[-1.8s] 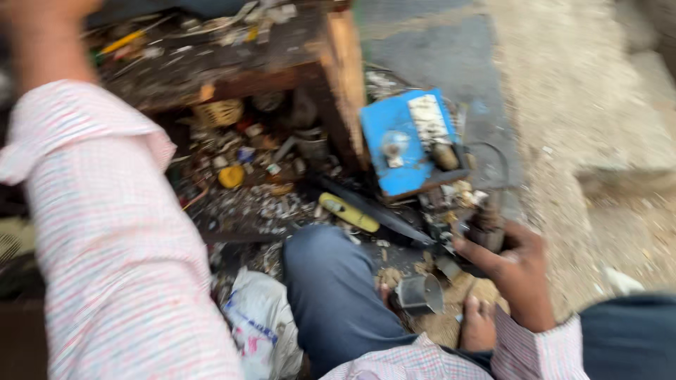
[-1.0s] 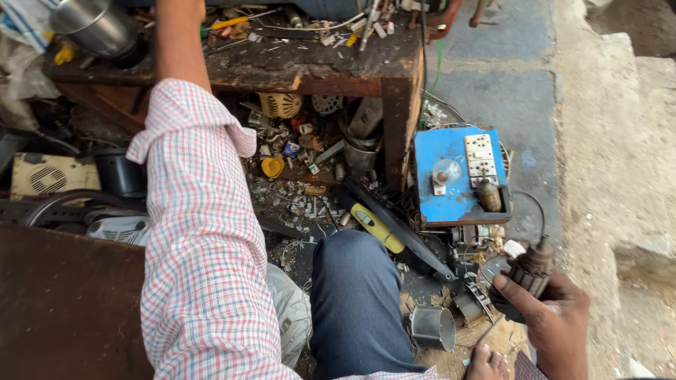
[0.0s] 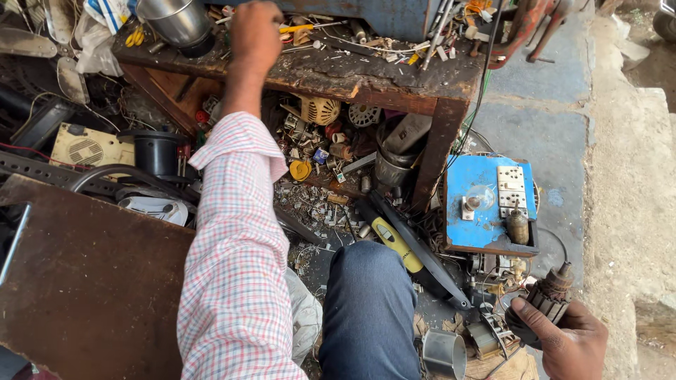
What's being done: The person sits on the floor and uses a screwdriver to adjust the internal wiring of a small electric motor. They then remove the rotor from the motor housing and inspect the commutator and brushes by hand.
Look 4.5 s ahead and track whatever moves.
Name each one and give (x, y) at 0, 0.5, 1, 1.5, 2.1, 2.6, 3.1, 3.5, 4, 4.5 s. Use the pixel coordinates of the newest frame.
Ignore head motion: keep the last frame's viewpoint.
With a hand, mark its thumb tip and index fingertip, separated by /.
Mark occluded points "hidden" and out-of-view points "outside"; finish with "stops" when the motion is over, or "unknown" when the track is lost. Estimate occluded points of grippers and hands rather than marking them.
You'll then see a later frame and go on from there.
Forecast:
motor rotor with shaft and end plate: (548, 302) (549, 304) (540, 301) (544, 301) (542, 302) (543, 307) (547, 314) stops
left hand: (278, 22)/(287, 16) (253, 30)/(264, 23) (259, 48)/(267, 19) (243, 39)/(246, 10) (258, 46)/(261, 18) (379, 47)/(387, 40) (445, 41)/(442, 36) (425, 39)/(430, 40) (426, 43)/(439, 40) (423, 27)/(425, 27)
right hand: (522, 305)/(531, 297) (523, 306)/(532, 297) (514, 305)/(524, 297) (519, 304)/(526, 297) (515, 306)/(524, 297) (514, 311)/(522, 300) (519, 316)/(530, 305) (524, 322)/(533, 310) stops

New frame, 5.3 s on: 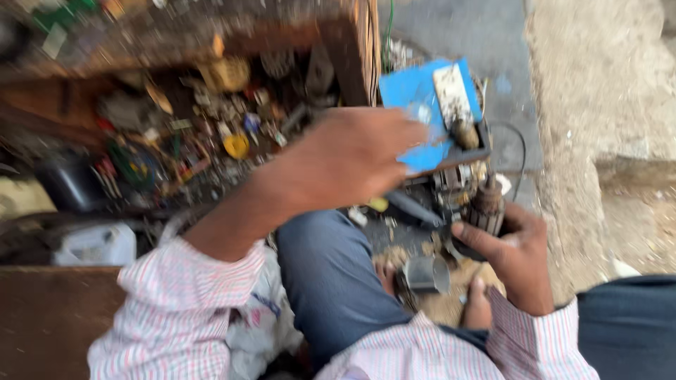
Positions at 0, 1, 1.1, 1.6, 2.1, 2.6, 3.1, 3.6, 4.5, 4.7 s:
motor rotor with shaft and end plate: (484, 215) hidden hidden (546, 245) (539, 232) (485, 215) (502, 230) (518, 213) (520, 217) (521, 223)
right hand: (457, 231)/(464, 209) (467, 238)/(473, 233) (491, 234)/(497, 231) (538, 236)/(552, 230) (522, 227)/(541, 221) (463, 219)/(473, 212) (475, 247)/(493, 225) (485, 233)/(489, 228) (491, 241)/(493, 232) (489, 247)/(492, 242)

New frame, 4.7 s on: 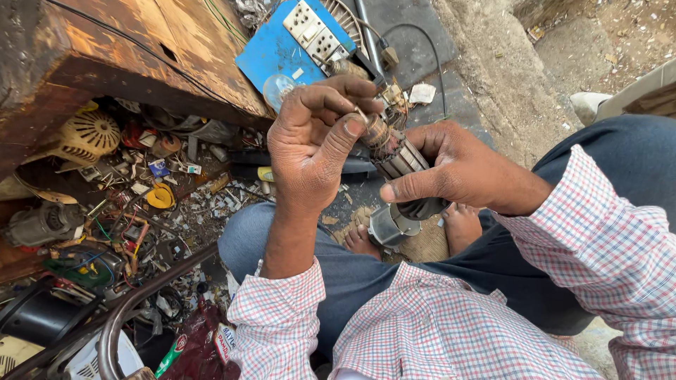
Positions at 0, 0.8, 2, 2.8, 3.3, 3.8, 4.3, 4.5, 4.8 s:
motor rotor with shaft and end plate: (399, 160) (413, 165) (408, 146) (396, 174) (396, 145) (402, 128) (389, 155) (392, 163) (412, 140)
left hand: (358, 125)/(349, 103) (376, 154)/(368, 141) (374, 121)/(365, 120) (345, 143)/(325, 131) (364, 118)/(353, 115) (373, 96)/(360, 94) (337, 120)/(312, 115) (325, 126)/(303, 117) (262, 113)/(244, 100)
right hand: (390, 194)/(397, 182) (396, 208)/(401, 174) (390, 179)/(403, 142) (411, 191)/(384, 196) (391, 183)/(387, 131) (389, 165)/(408, 99) (414, 198)/(400, 134) (431, 180)/(384, 174) (432, 175)/(406, 158)

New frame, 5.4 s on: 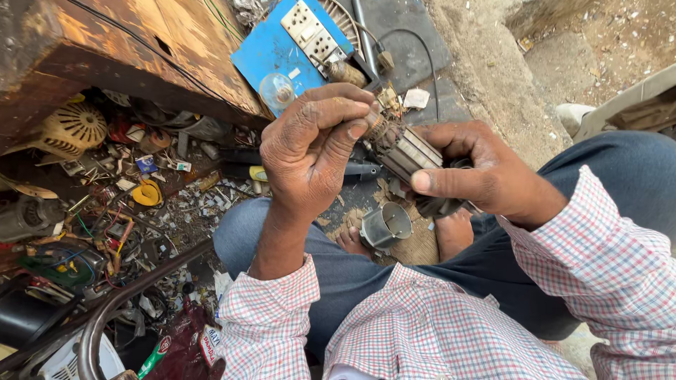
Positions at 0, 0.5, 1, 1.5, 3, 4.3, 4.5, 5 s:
motor rotor with shaft and end plate: (408, 154) (401, 146) (407, 145) (412, 155) (412, 150) (408, 166) (401, 139) (403, 183)
left hand: (365, 121)/(363, 109) (367, 105)/(362, 103) unknown
right hand: (421, 182)/(400, 153) (399, 184)/(397, 127) (399, 184)/(403, 131) (414, 186)/(405, 132) (415, 180)/(403, 129) (418, 181)/(393, 154) (393, 182)/(407, 112) (414, 229)/(390, 177)

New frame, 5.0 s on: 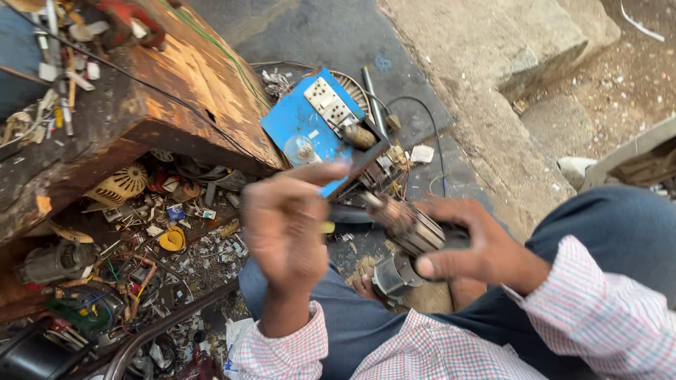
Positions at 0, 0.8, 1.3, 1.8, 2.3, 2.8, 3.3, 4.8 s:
motor rotor with shaft and end plate: (414, 231) (436, 213) (432, 204) (431, 210) (431, 212) (434, 202) (434, 210) (436, 208)
left hand: (316, 194)/(310, 188) (388, 210)/(385, 183) (433, 222)/(431, 212) (435, 203)/(438, 201) (438, 214)/(434, 208) (419, 207)/(415, 205) (433, 208)/(434, 208) (418, 220)/(427, 216)
right hand: (426, 274)/(402, 226) (449, 248)/(439, 200) (432, 243)/(436, 196) (428, 242)/(434, 198) (433, 241)/(442, 192) (446, 238)/(446, 188) (450, 242)/(436, 197) (454, 239)/(430, 206)

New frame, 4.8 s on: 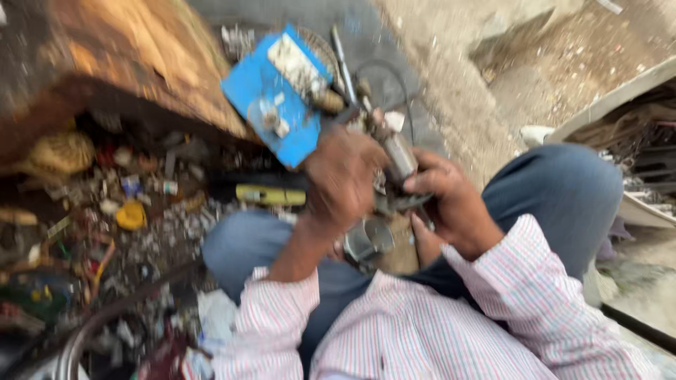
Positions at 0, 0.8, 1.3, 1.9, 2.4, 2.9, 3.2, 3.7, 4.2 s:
motor rotor with shaft and end plate: (396, 157) (387, 159) (394, 159) (387, 160) (397, 164) (398, 171) (393, 177) (394, 180) (405, 171)
left hand: (379, 165)/(386, 160) (381, 173)/(378, 170) (378, 168)/(382, 165) (382, 155)/(374, 153) (385, 161)/(376, 158) (386, 173)/(380, 170) (383, 164)/(380, 162) (397, 173)/(396, 171) (400, 170)/(408, 167)
right hand: (412, 185)/(391, 157) (423, 157)/(393, 179) (424, 163)/(392, 180) (411, 169)/(385, 166) (425, 162)/(393, 169) (423, 153)/(390, 166) (420, 156)/(386, 172) (418, 154)/(389, 168) (424, 146)/(394, 166)

